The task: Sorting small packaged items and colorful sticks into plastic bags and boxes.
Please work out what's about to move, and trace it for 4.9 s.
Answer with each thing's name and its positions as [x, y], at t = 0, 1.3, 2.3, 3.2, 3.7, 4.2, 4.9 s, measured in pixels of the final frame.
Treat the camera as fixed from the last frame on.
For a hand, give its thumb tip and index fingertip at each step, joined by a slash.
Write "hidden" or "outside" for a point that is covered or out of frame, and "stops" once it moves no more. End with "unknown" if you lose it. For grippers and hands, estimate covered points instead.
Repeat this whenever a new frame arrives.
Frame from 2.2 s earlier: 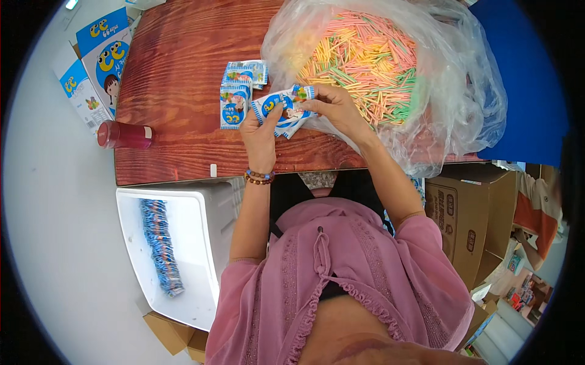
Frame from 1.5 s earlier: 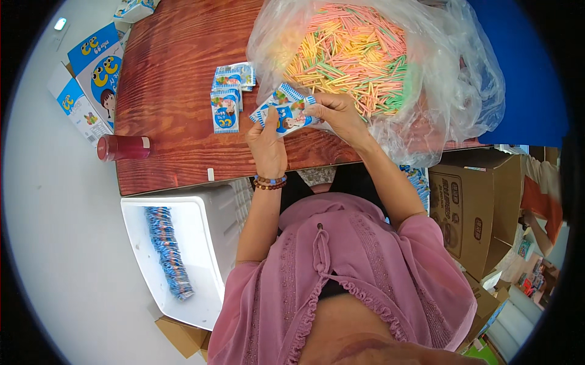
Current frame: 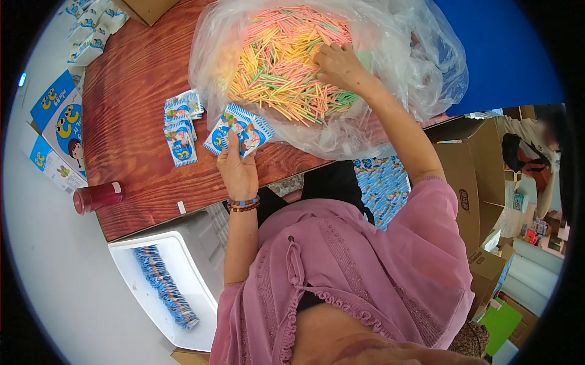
blue and white candy packet: [247, 139] [249, 138] [252, 127] [213, 126] [183, 168] [180, 147] [180, 151]
bunch of colorful candy sticks: hidden [328, 53] [281, 99] hidden hidden hidden hidden
left hand: [231, 135]/[235, 129] [233, 135]/[236, 127] [234, 125]/[239, 117] [200, 135]/[212, 112] [173, 181]/[173, 163] [197, 159]/[177, 155] [221, 138]/[213, 141]
right hand: [320, 75]/[321, 63] [329, 42]/[320, 42] [281, 97]/[271, 90] [230, 121]/[224, 112] [201, 160]/[198, 160] [188, 124]/[189, 116] [239, 108]/[237, 98]

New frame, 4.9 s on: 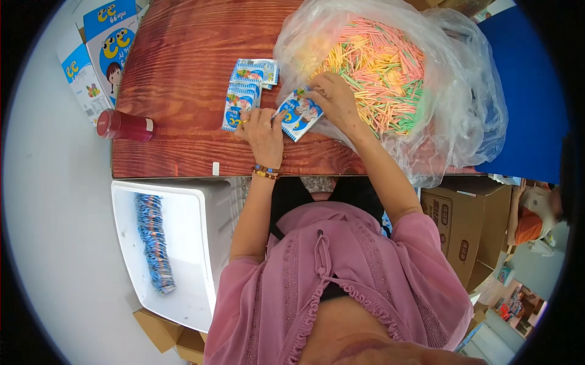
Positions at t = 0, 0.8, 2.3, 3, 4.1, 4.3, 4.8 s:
blue and white candy packet: [298, 112] [302, 119] [316, 126] [317, 127] [313, 110] [311, 106] [278, 109]
bunch of colorful candy sticks: hidden hidden hidden [400, 77] [351, 93] hidden hidden
left hand: [283, 116]/[275, 116] [283, 115]/[287, 112] [296, 118]/[302, 115] [297, 120]/[301, 115] [296, 105]/[306, 99] [292, 104]/[303, 96] [260, 114]/[269, 97]
right hand: [311, 95]/[312, 84] [322, 116]/[319, 115] [388, 84]/[393, 77] [392, 79]/[393, 72] [344, 92]/[338, 76] [334, 96]/[328, 71] [291, 107]/[289, 106]

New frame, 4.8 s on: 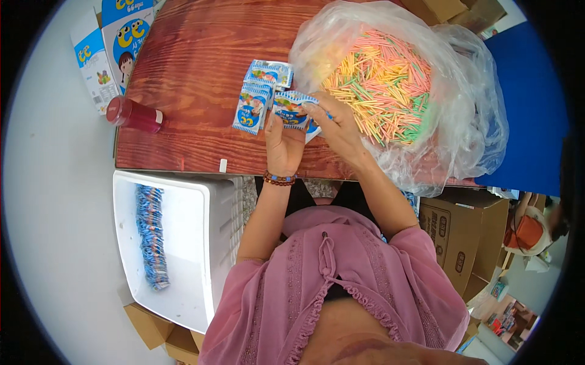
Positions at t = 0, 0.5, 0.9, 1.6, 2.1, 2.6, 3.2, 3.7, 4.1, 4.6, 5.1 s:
blue and white candy packet: [292, 109] [252, 115] [249, 121] stops
blue and white candy packet: [317, 111] [317, 111] [308, 117] [315, 115] [316, 111] [316, 106] [314, 113] [318, 117] [317, 119] [327, 121] [324, 112]
left hand: [274, 114]/[283, 98] [242, 126]/[229, 117] [255, 128]/[233, 114] [300, 118]/[293, 113] [294, 112]/[292, 110] [297, 113]/[291, 108] [302, 108]/[302, 104] [302, 114]/[303, 110] [299, 115]/[302, 111] [305, 115]/[310, 113] [305, 119]/[310, 117]
right hand: [305, 109]/[302, 108] [260, 104]/[260, 110] [318, 104]/[325, 93] [325, 101]/[325, 96] [326, 98]/[326, 92] [331, 92]/[330, 88] [328, 107]/[325, 103] [330, 115]/[331, 117] [332, 117]/[332, 120] [336, 141]/[332, 129] [409, 95]/[410, 89]

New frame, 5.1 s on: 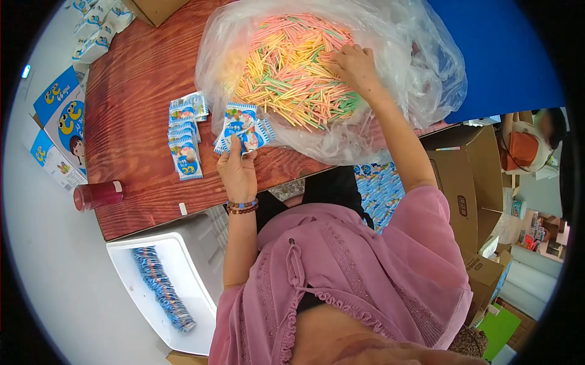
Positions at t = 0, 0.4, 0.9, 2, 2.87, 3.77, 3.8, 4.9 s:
blue and white candy packet: [240, 128] [244, 127] [245, 126] [245, 123] [235, 122] [191, 133] [192, 136] [187, 168]
bunch of colorful candy sticks: hidden hidden [333, 53] [281, 88] [241, 101] hidden hidden hidden
left hand: [232, 140]/[236, 135] [231, 140]/[234, 135] [230, 142]/[233, 136] [232, 125]/[241, 115] [224, 124]/[235, 113] [186, 139]/[193, 120] [186, 142]/[193, 122] [178, 180]/[172, 174]
right hand: [335, 65]/[335, 58] [330, 63]/[331, 56] [327, 58]/[331, 55] [279, 82]/[266, 79] [253, 94]/[232, 77] [208, 123]/[208, 114] [209, 126]/[208, 116] [195, 150]/[196, 145]

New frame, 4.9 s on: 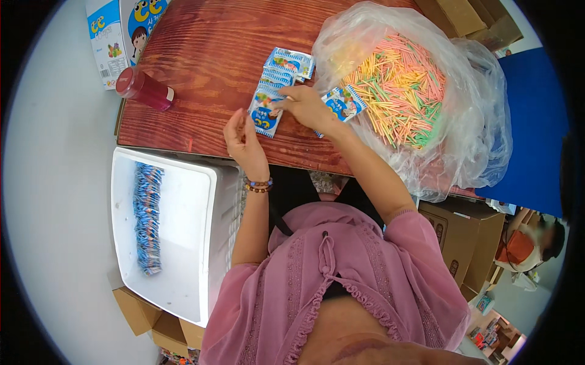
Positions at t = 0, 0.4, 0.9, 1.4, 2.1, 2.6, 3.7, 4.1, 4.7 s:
blue and white candy packet: [340, 106] [340, 106] [333, 106] [343, 112] [341, 114] [341, 116] [348, 116] [352, 124] [345, 121]
left hand: [248, 121]/[242, 111] [280, 124]/[267, 111] [323, 113]/[309, 100] [333, 106]/[332, 102] [331, 113]/[331, 107] [327, 112]/[333, 109] [325, 107]/[331, 104] [332, 112]/[336, 106] [327, 112]/[333, 111]
right hand: [277, 103]/[277, 99] [360, 78]/[363, 74] [348, 93]/[353, 84] [357, 108]/[354, 106] [356, 115]/[351, 112] [356, 120]/[352, 116] [363, 131]/[364, 117] [356, 144]/[351, 135] [408, 97]/[412, 93]

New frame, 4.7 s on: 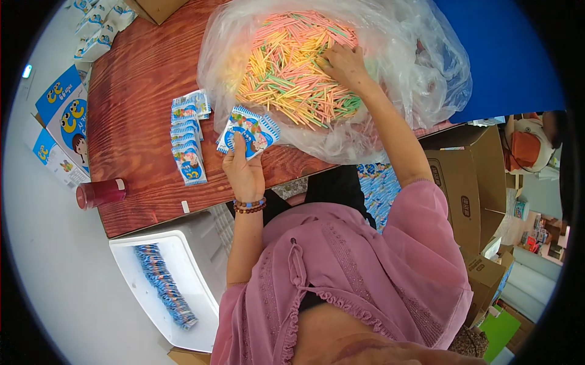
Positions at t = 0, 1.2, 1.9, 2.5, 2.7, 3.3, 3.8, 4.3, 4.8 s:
blue and white candy packet: [253, 137] [256, 118] [252, 122] [250, 123] [251, 123] [234, 119] [200, 138] [192, 167] [192, 169]
bunch of colorful candy sticks: hidden [305, 68] [279, 89] [273, 96] [272, 97] hidden hidden hidden hidden
left hand: [235, 137]/[243, 130] [236, 123]/[243, 115] [231, 127]/[238, 119] [227, 128]/[235, 121] [229, 127]/[237, 119] [217, 128]/[227, 113] [186, 153]/[190, 133] [197, 181]/[181, 177] [206, 174]/[184, 172]
right hand: [324, 65]/[327, 58] [309, 58]/[298, 55] [278, 76]/[269, 77] [270, 88]/[262, 87] [270, 90]/[258, 86] [242, 116]/[235, 87] [210, 140]/[210, 128] [193, 152]/[198, 154] [248, 115]/[254, 107]

